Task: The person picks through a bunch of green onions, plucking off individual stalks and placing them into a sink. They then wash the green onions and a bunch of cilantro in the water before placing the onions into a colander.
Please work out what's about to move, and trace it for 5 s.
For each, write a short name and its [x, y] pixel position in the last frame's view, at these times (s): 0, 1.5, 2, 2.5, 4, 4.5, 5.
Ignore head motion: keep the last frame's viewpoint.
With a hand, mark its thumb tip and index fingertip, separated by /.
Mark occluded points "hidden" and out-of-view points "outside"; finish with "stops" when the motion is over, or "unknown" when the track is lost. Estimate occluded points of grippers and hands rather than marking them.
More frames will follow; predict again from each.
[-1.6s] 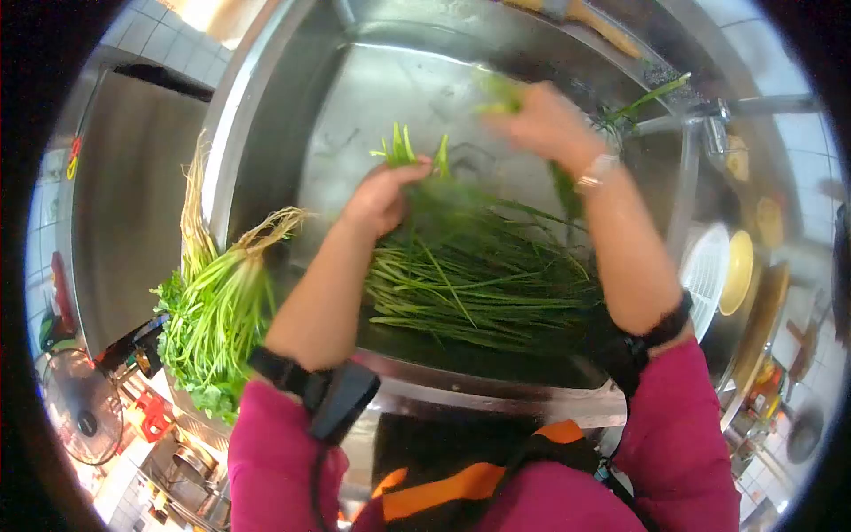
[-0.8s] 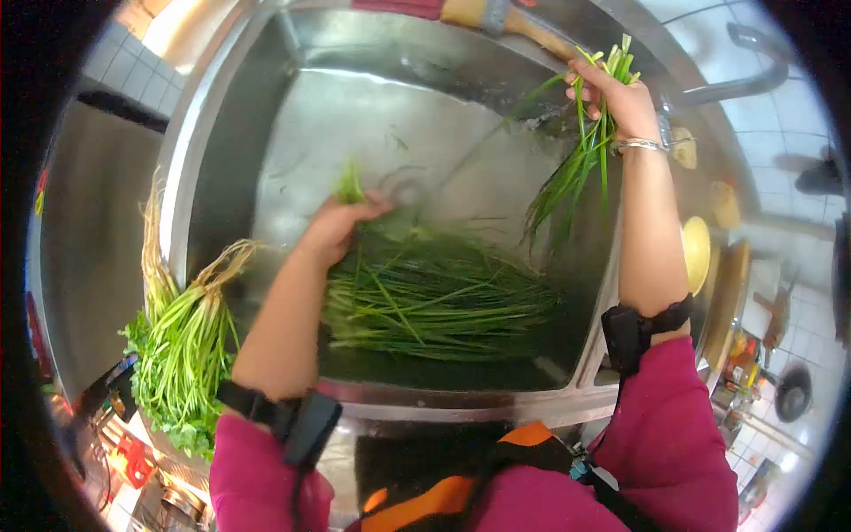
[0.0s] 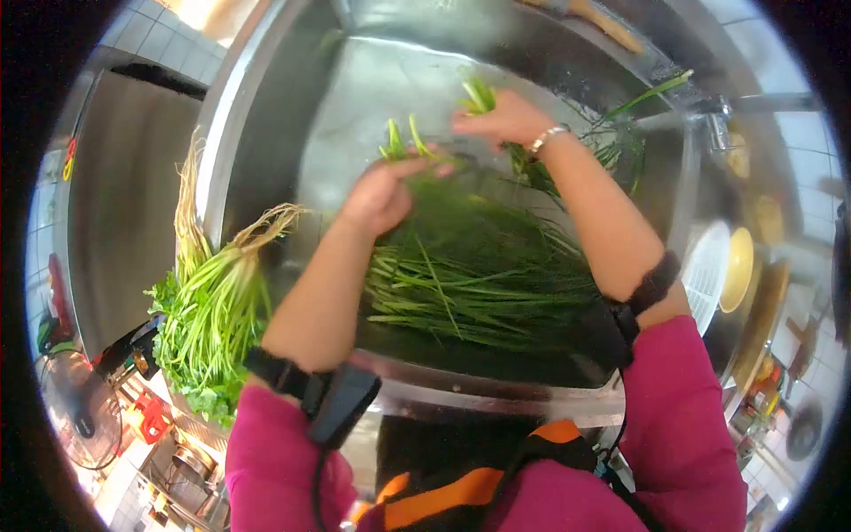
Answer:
bunch of green onions: [525, 149] [585, 109] [619, 124] [620, 139] [595, 121] [582, 167] [540, 194]
small handful of green onion stalks: [410, 160] [421, 170] [421, 166] [425, 172] [416, 169] [412, 164] [425, 159]
left hand: [425, 158]/[437, 148] [447, 182]/[452, 179] [447, 181]/[461, 172] [444, 181]/[462, 175] [447, 170]/[458, 171] [421, 186]/[438, 174] [429, 170]/[444, 165]
right hand: [457, 123]/[467, 121] [584, 32]/[586, 34] [570, 58]/[572, 67] [589, 85]/[601, 84] [588, 31]/[585, 35] [508, 142]/[525, 132] [504, 198]/[515, 192]

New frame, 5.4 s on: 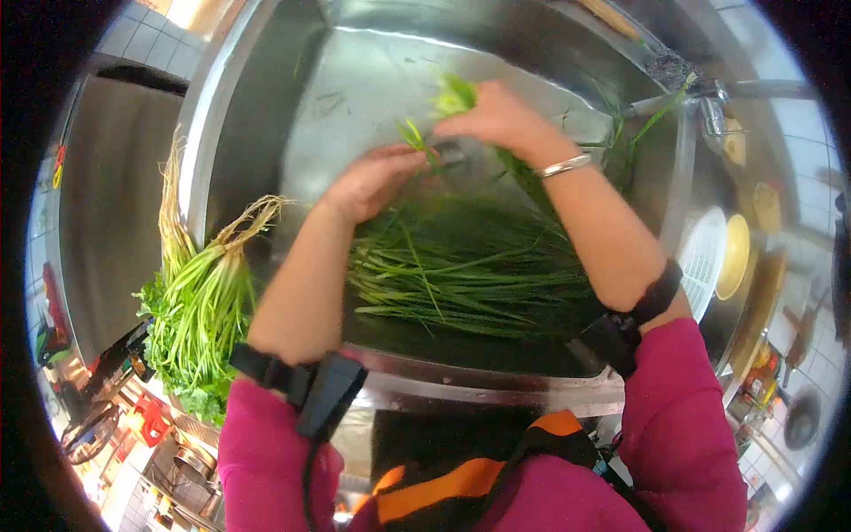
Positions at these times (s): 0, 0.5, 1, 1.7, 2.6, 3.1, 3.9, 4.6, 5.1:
bunch of green onions: [516, 162] [555, 116] [550, 159] [530, 185] [531, 184] [515, 184] [455, 96] [423, 133] [439, 107]
left hand: [426, 157]/[438, 158] [436, 186]/[445, 188] [438, 203]/[431, 201] [427, 180]/[433, 183] [448, 171]/[450, 173] [451, 169]/[452, 162] [453, 261]/[469, 252] [467, 170]/[462, 182] [500, 175]/[512, 169]
right hand: [447, 127]/[468, 123] [545, 40]/[549, 43] [496, 167]/[506, 155] [485, 163]/[489, 149] [487, 165]/[489, 159] [475, 170]/[483, 166] [516, 62]/[517, 64] [483, 101]/[486, 97] [503, 102]/[502, 102]

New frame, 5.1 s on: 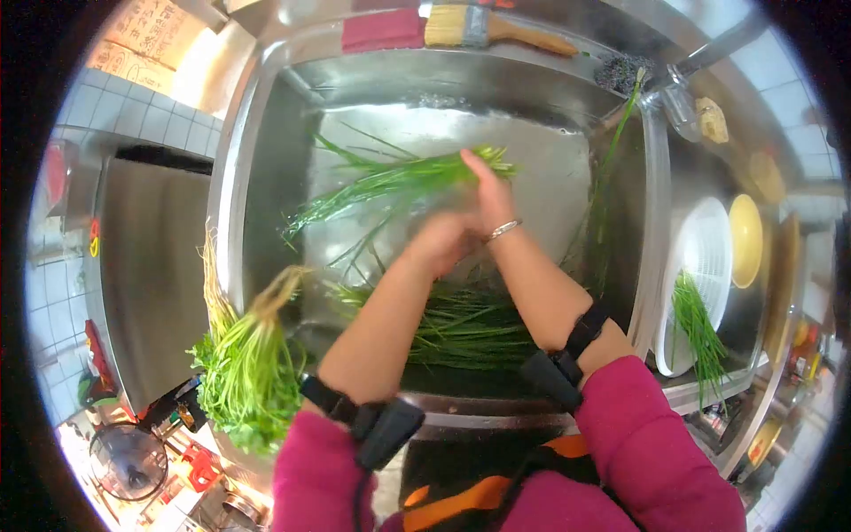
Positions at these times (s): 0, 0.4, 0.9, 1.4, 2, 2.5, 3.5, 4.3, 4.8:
bunch of green onions: [415, 177] [411, 182] [405, 171] [402, 167] [406, 166] [397, 169] [409, 158] [413, 144] [420, 149]
left hand: [479, 226]/[490, 217] [444, 194]/[445, 194] [424, 206]/[424, 205] [447, 203]/[447, 195] [462, 208]/[454, 208] [454, 193]/[460, 192] [444, 199]/[450, 190] [440, 204]/[439, 197] [452, 210]/[450, 207]
right hand: [466, 160]/[469, 159] [463, 164]/[466, 164] [475, 158]/[472, 157] [471, 154]/[470, 154] [471, 154]/[475, 156] [477, 188]/[468, 183] [463, 169]/[456, 176] [454, 173]/[454, 172] [442, 197]/[441, 194]

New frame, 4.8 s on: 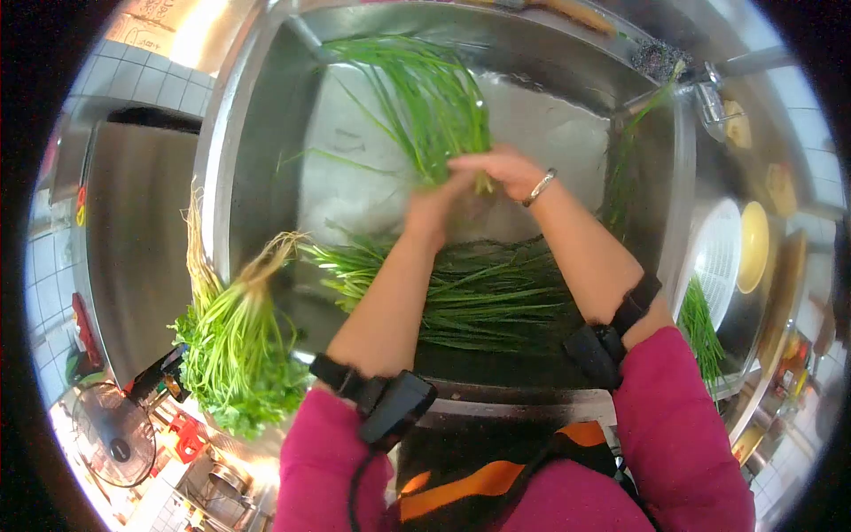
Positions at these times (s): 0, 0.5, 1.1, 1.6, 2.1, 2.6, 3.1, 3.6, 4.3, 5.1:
bunch of green onions: [436, 109] [434, 103] [436, 98] [435, 103] [457, 90] [437, 107] [430, 93] [485, 33] [500, 332] [191, 271]
left hand: [466, 177]/[462, 175] [445, 162]/[456, 158] [438, 165]/[434, 164] [466, 173]/[478, 170] [436, 164]/[465, 173] [363, 170]/[406, 153] [397, 146]/[406, 156] [421, 150]/[425, 150] [713, 72]/[663, 31] unknown
right hand: [458, 162]/[456, 159] [455, 153]/[449, 145] [452, 148]/[452, 141] [446, 151]/[442, 152] [444, 126]/[437, 127] [412, 161]/[404, 158] [427, 174]/[428, 176] [563, 108]/[564, 101] unknown

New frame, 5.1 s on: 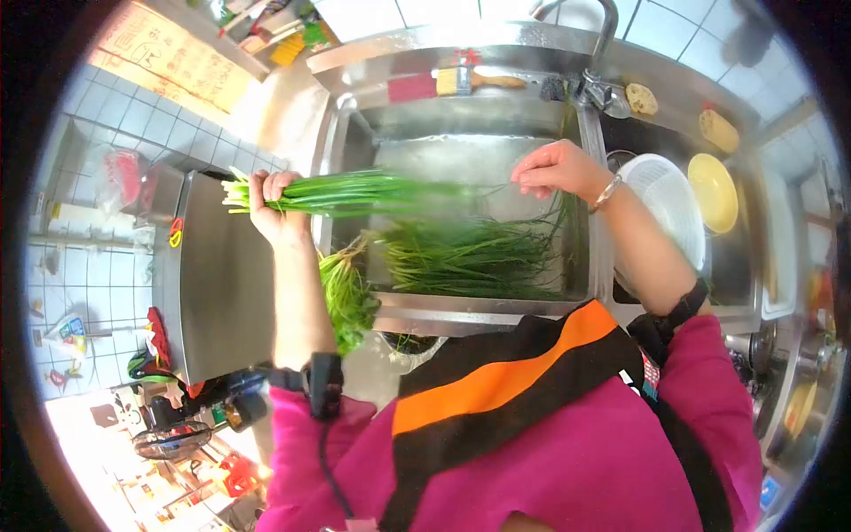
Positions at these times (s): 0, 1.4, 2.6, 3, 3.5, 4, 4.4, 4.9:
bunch of green onions: [348, 194] [337, 211] [368, 227] [377, 235] [349, 249] [348, 240] [328, 242] [348, 216]
left hand: [253, 178]/[259, 182] [239, 230]/[256, 228] [273, 194]/[295, 193] [284, 194]/[304, 197] [244, 219]/[259, 220] [244, 219]/[257, 222] [230, 246]/[242, 249] [260, 211]/[277, 214]
right hand: [526, 178]/[519, 179] [479, 198]/[480, 205] [402, 213]/[401, 205] [403, 213]/[404, 217] [469, 210]/[467, 217] [566, 132]/[552, 133] [577, 93]/[567, 87] [444, 120]/[445, 118]

